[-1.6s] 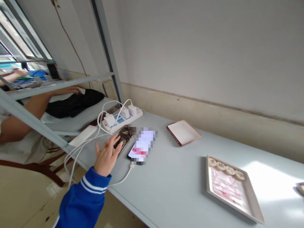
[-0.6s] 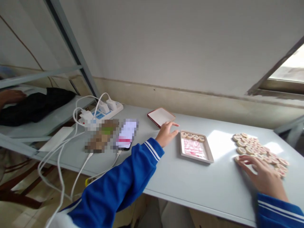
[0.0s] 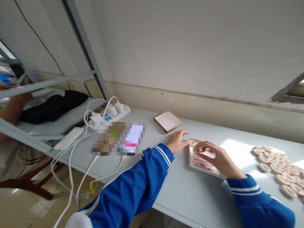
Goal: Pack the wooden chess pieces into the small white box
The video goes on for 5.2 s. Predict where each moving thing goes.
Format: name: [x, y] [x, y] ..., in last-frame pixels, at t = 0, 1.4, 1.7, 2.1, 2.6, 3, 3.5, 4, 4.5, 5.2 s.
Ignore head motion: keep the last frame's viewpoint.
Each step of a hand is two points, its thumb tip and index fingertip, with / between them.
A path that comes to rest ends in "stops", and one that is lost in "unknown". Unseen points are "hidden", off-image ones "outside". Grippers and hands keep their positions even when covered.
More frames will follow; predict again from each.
round wooden chess piece: hidden hidden hidden [207, 153] [202, 152] stops
round wooden chess piece: hidden hidden hidden hidden hidden hidden [227, 156] [226, 151] [209, 156] [208, 154]
left hand: [188, 141]/[189, 134] [197, 151]/[195, 138] [197, 151]/[195, 138] [198, 151]/[195, 137] [204, 153]/[196, 138] [202, 153]/[194, 136] [204, 153]/[196, 139] [203, 153]/[196, 139] [200, 150]/[197, 139] [197, 144]/[196, 138]
right hand: [198, 153]/[197, 150] [252, 164]/[248, 159] unknown

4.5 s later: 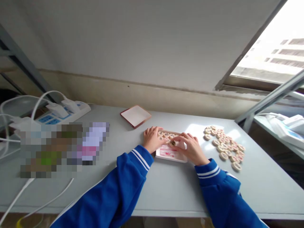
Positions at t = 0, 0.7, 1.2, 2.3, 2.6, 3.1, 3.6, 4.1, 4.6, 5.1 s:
round wooden chess piece: hidden [206, 137] [181, 141] [178, 143] stops
left hand: [166, 140]/[163, 130] [163, 135]/[162, 129] [162, 135]/[162, 129] [27, 190]/[25, 172] [31, 187]/[31, 169] [27, 176]/[25, 158] [29, 172]/[33, 157] [18, 181]/[27, 166] [17, 184]/[27, 170] [21, 182]/[26, 163]
right hand: [174, 144]/[173, 140] [207, 137]/[207, 136] [180, 144]/[181, 141] [184, 150]/[180, 144] stops

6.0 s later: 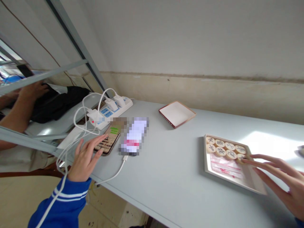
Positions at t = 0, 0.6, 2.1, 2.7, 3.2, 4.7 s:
left hand: [102, 150]/[105, 137] [102, 150]/[105, 137] [104, 153]/[107, 140] [220, 153]/[201, 157] [216, 157]/[211, 168] [223, 152]/[207, 152]
right hand: [259, 174]/[247, 161] [259, 175]/[247, 162] [260, 173]/[248, 161] outside outside unknown

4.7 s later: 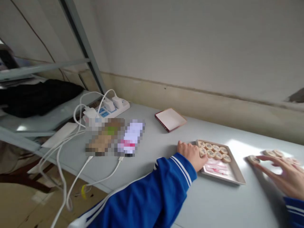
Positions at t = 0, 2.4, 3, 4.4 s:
round wooden chess piece: hidden [220, 162] [220, 163] [213, 159]
left hand: [208, 155]/[195, 155] [217, 163]/[210, 142] [217, 164]/[210, 143] [210, 161]/[208, 141]

